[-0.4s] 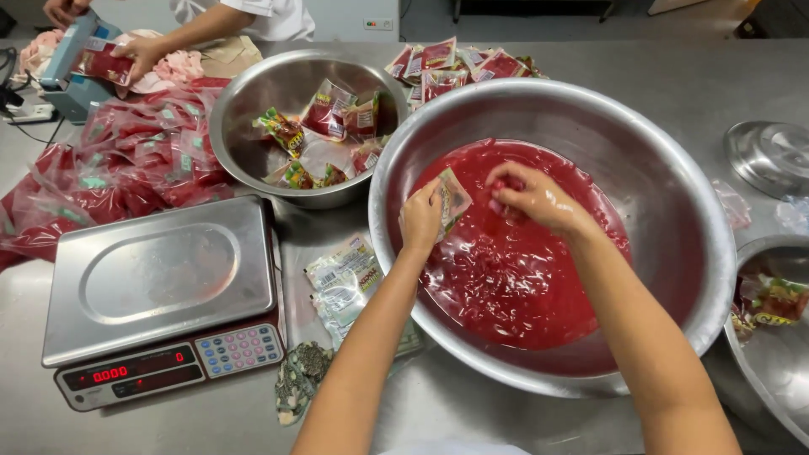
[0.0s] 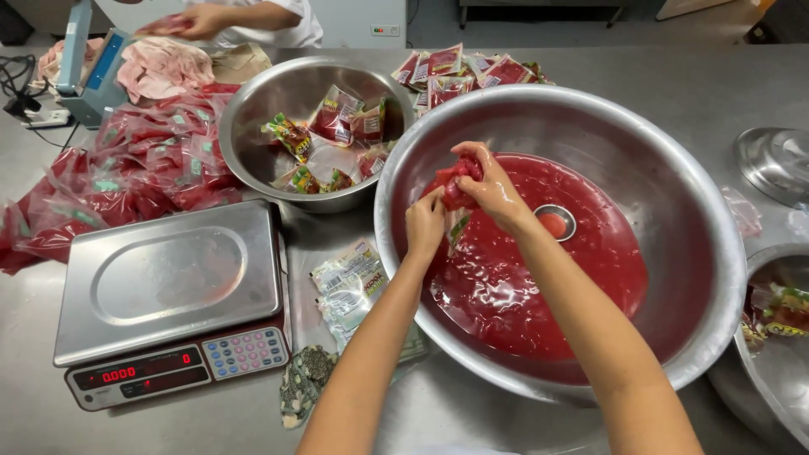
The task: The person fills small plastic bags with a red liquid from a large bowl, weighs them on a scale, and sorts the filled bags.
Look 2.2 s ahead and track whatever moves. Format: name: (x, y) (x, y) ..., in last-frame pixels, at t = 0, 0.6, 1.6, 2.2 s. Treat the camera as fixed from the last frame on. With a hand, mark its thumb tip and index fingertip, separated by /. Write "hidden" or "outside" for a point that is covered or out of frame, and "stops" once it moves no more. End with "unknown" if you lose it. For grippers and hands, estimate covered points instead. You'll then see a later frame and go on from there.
handful of red fruit pieces: (458, 181) (448, 201) hidden hidden
left hand: (443, 195)/(446, 187) (443, 193)/(449, 197) (443, 194)/(449, 213) (433, 187)/(438, 192)
right hand: (452, 184)/(448, 152) (446, 221)/(444, 197) (464, 198)/(453, 176) (495, 257)/(491, 246)

